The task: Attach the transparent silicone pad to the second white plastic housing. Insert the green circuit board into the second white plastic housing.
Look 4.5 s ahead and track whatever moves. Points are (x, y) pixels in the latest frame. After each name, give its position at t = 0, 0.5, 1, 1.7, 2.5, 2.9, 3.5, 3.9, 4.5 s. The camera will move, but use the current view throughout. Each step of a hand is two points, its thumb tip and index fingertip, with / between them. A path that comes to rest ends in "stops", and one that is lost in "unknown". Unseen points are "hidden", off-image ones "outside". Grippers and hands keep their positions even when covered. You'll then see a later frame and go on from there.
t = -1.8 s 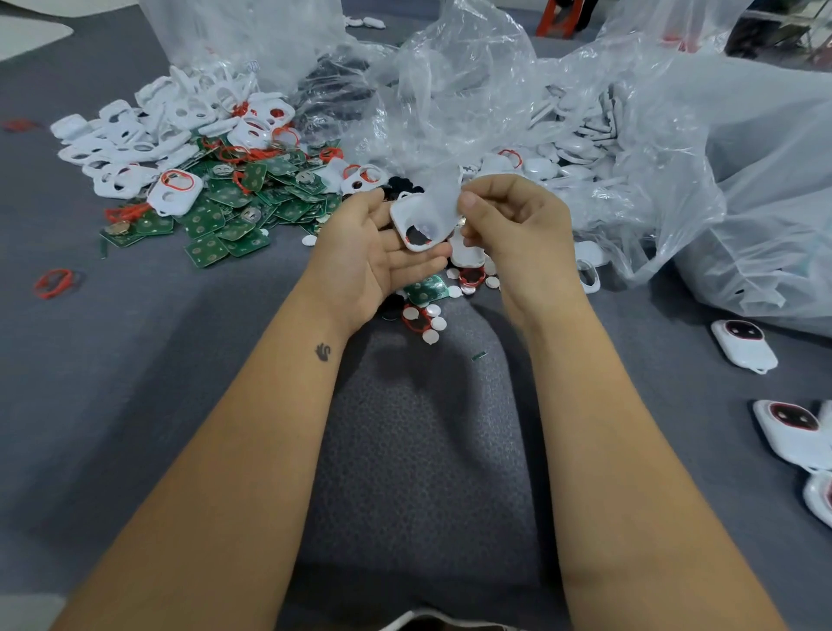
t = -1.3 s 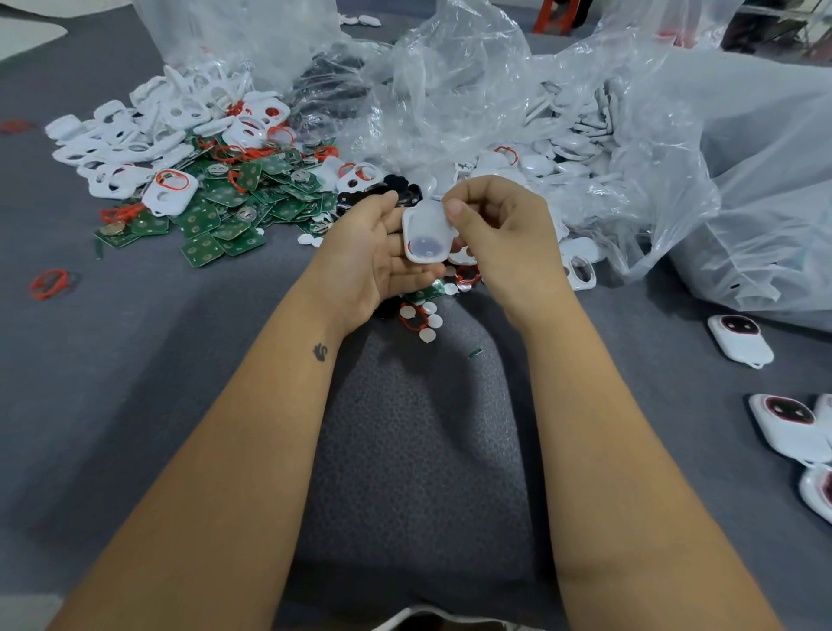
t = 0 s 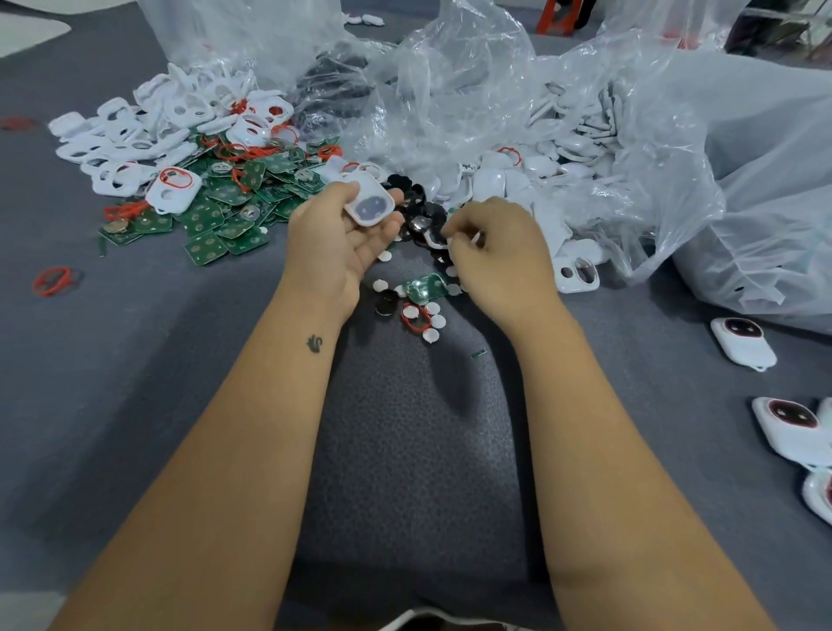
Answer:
white plastic housing with black window: (368, 200) (368, 203) (379, 207) (400, 213) (388, 213) (383, 209) (407, 207) (414, 207) (417, 209)
transparent silicone pad: (369, 203) (371, 207) (382, 211) (403, 218) (392, 215) (388, 212) hidden hidden hidden
green circuit board: (425, 288) (415, 264) (433, 223) (444, 217) (439, 221) (433, 216) stops
left hand: (357, 190)/(375, 189) (356, 195)/(372, 191) (366, 195)/(389, 195) (412, 212)/(409, 207) (372, 204)/(402, 207) (366, 201)/(398, 203) (399, 202)/(435, 202) (407, 202)/(447, 203) (408, 205)/(445, 206)
right hand: (461, 237)/(441, 235) (433, 267)/(422, 261) (450, 220)/(441, 204) (453, 210)/(461, 187) (430, 232)/(420, 204) (429, 225)/(419, 202) (420, 230)/(426, 205) (425, 230)/(427, 208) (423, 231)/(424, 213)

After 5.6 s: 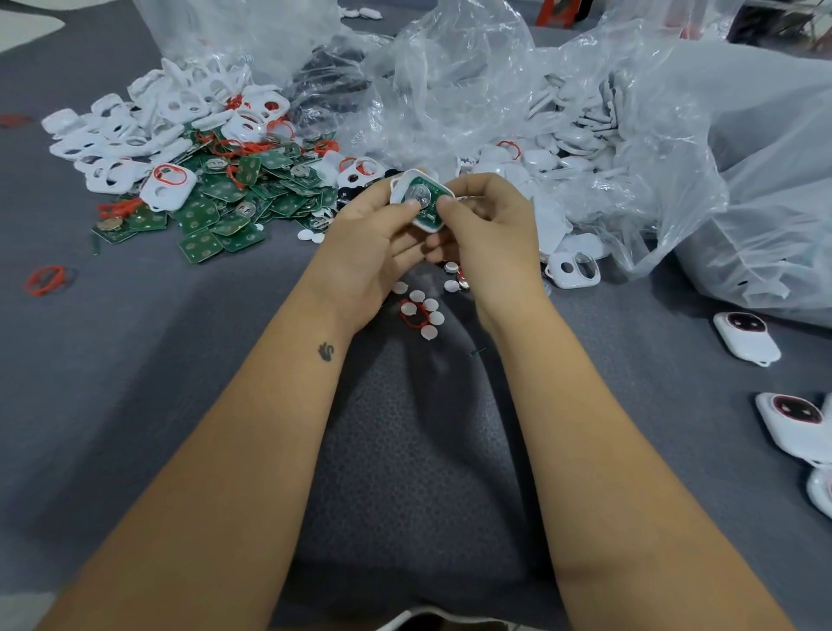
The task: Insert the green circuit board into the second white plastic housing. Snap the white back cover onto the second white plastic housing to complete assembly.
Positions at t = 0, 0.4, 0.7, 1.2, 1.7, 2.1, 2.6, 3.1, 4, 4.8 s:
white plastic housing with black window: (420, 199) (425, 210) (425, 213) (424, 215) (394, 194) (407, 201) (391, 192) (400, 201) (396, 204) (416, 220)
green circuit board: (425, 202) (431, 212) (428, 214) (426, 216) (401, 193) (412, 199) (396, 191) (406, 202) (398, 197) (420, 218)
white back cover: hidden hidden hidden hidden (466, 232) (466, 232) (464, 232) (445, 189) (427, 201) (447, 198)
left hand: (419, 209)/(437, 192) (422, 207)/(430, 204) (419, 209)/(428, 209) (423, 211)/(434, 208) (392, 192)/(393, 188) (405, 201)/(408, 194) (390, 191)/(393, 186) (398, 200)/(405, 195) (413, 204)/(420, 199) (407, 195)/(422, 204)
right hand: (443, 204)/(442, 197) (449, 210)/(440, 201) (447, 212)/(437, 199) (445, 213)/(435, 197) (516, 208)/(498, 183) (489, 201)/(468, 185) (446, 244)/(470, 239) (461, 203)/(442, 186) (431, 225)/(420, 179) (445, 220)/(439, 181)

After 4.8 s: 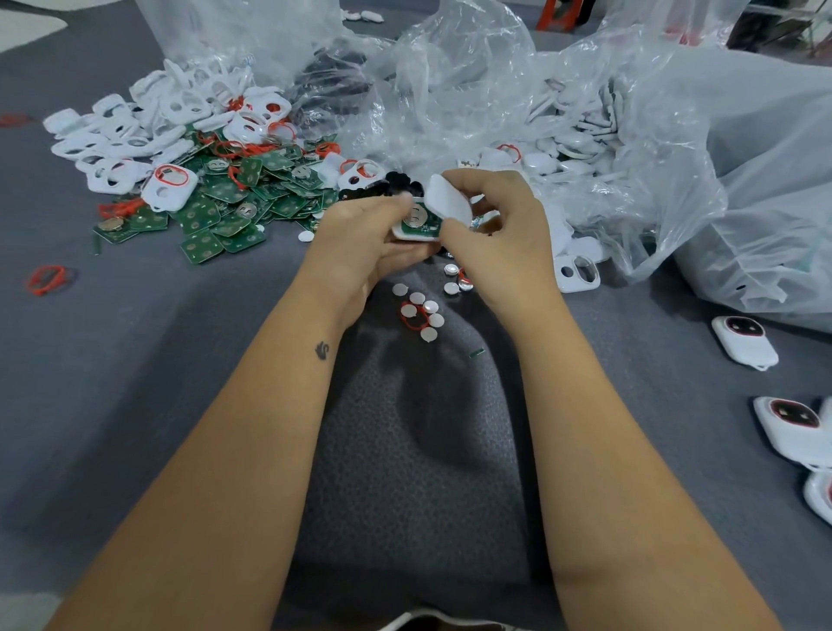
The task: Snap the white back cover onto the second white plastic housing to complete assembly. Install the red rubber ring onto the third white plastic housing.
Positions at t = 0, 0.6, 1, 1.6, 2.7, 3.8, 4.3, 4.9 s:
white plastic housing with black window: (416, 222) (422, 229) (423, 228) (428, 224) (427, 196) hidden (787, 420) (787, 420)
white back cover: (447, 200) (428, 225) (428, 224) (431, 223) hidden hidden hidden hidden
left hand: (407, 197)/(422, 206) (391, 191)/(428, 213) (416, 221)/(436, 212) (425, 222)/(446, 202) (403, 199)/(425, 186) (566, 284)/(596, 316) unknown
right hand: (445, 222)/(439, 183) (433, 246)/(422, 197) (431, 242)/(420, 191) (448, 201)/(432, 213) (441, 217)/(431, 178) (592, 223)/(564, 197) (598, 282)/(566, 277) (353, 234)/(347, 242)

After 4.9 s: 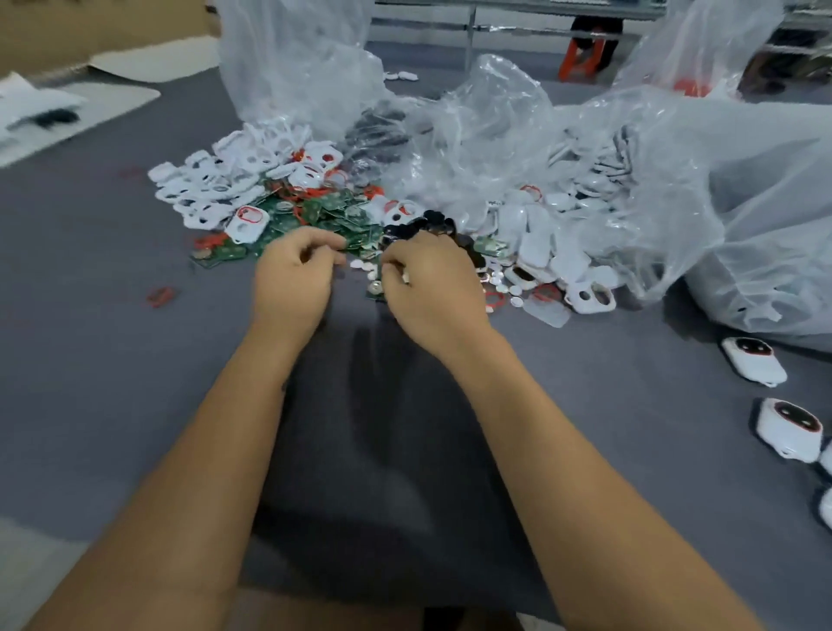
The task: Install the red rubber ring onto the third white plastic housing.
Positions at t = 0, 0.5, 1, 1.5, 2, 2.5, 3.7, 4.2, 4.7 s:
white plastic housing with red rim: (247, 224) (255, 221) (275, 260) (274, 284) stops
white plastic housing with open holes: hidden hidden hidden hidden (294, 209) (317, 160) (395, 219) (420, 218) (436, 245)
red rubber ring: hidden hidden hidden hidden hidden hidden (441, 201) (478, 217) (476, 218)
left hand: (321, 249)/(346, 241) (272, 240)/(271, 232) (257, 217)/(269, 249) (237, 189)/(228, 183) (297, 199)/(287, 195) (317, 157)/(310, 154) (371, 190)/(411, 201) (419, 223)/(434, 207) (425, 236)/(439, 228)
right hand: (392, 260)/(385, 266) (356, 286)/(355, 293) (364, 285)/(358, 293) (364, 286)/(357, 293) (358, 279)/(346, 286) (401, 231)/(382, 236) (442, 198)/(446, 189) (478, 223)/(485, 228) (466, 240)/(480, 227)

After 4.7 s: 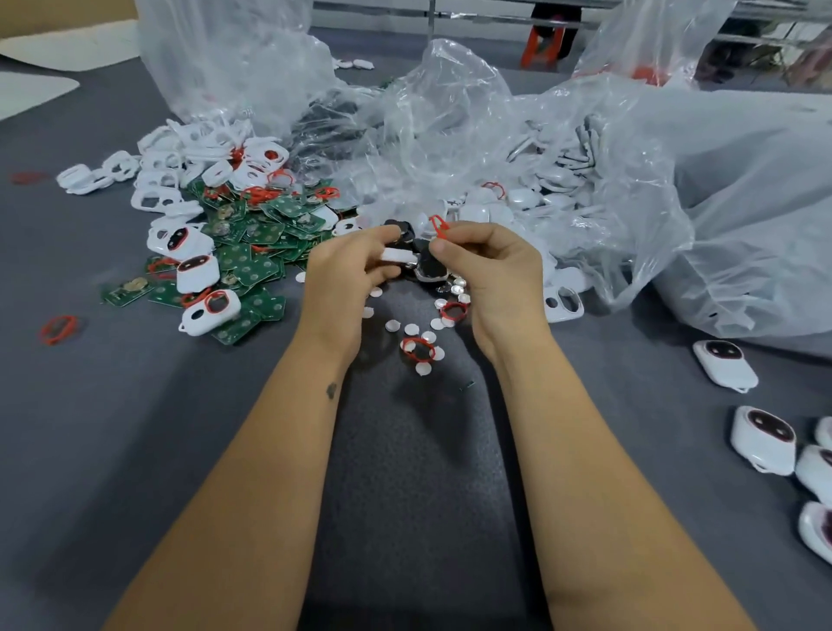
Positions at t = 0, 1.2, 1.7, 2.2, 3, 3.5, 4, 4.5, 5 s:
white plastic housing with open holes: (398, 256) (410, 278) (400, 277) (411, 272) (394, 236) (405, 244) (405, 244) (400, 244) (398, 242)
red rubber ring: (439, 226) (430, 249) (422, 238) (434, 233) (431, 245) (419, 251) stops
left hand: (385, 247)/(401, 236) (419, 244)/(425, 244) (405, 243)/(410, 237) (404, 263)/(423, 241) (394, 235)/(390, 213) (389, 237)/(411, 240) (397, 242)/(414, 244) (410, 261)/(422, 247) (413, 257)/(423, 240)
right hand: (430, 251)/(444, 237) (439, 264)/(416, 250) (412, 256)/(426, 224) (428, 259)/(435, 220) (429, 269)/(429, 234) (419, 266)/(420, 237) (421, 264)/(420, 239) (413, 270)/(413, 239) (410, 273)/(420, 252)

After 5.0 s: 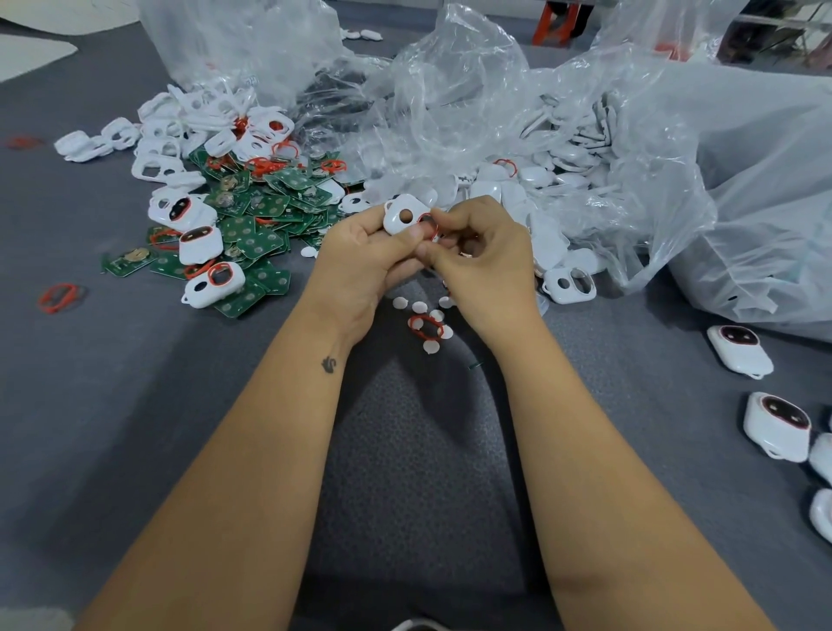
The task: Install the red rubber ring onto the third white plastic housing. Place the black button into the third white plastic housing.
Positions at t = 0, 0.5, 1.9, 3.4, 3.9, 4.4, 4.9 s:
white plastic housing with open holes: (408, 216) (395, 213) (428, 196) (430, 200) (364, 198) (320, 196) (344, 197)
red rubber ring: (428, 226) (413, 214) (427, 215) (431, 216) (375, 207) (335, 203) (356, 208)
left hand: (423, 231)/(434, 214) (404, 222)/(418, 214) (418, 223)/(427, 187) (422, 232)/(422, 202) (359, 195)/(379, 195) (327, 202)/(340, 200) (347, 208)/(358, 191)
right hand: (419, 248)/(430, 226) (421, 231)/(416, 207) (439, 220)/(434, 216) (434, 226)/(436, 207) (403, 245)/(390, 223) (401, 273)/(387, 229) (412, 276)/(405, 265)

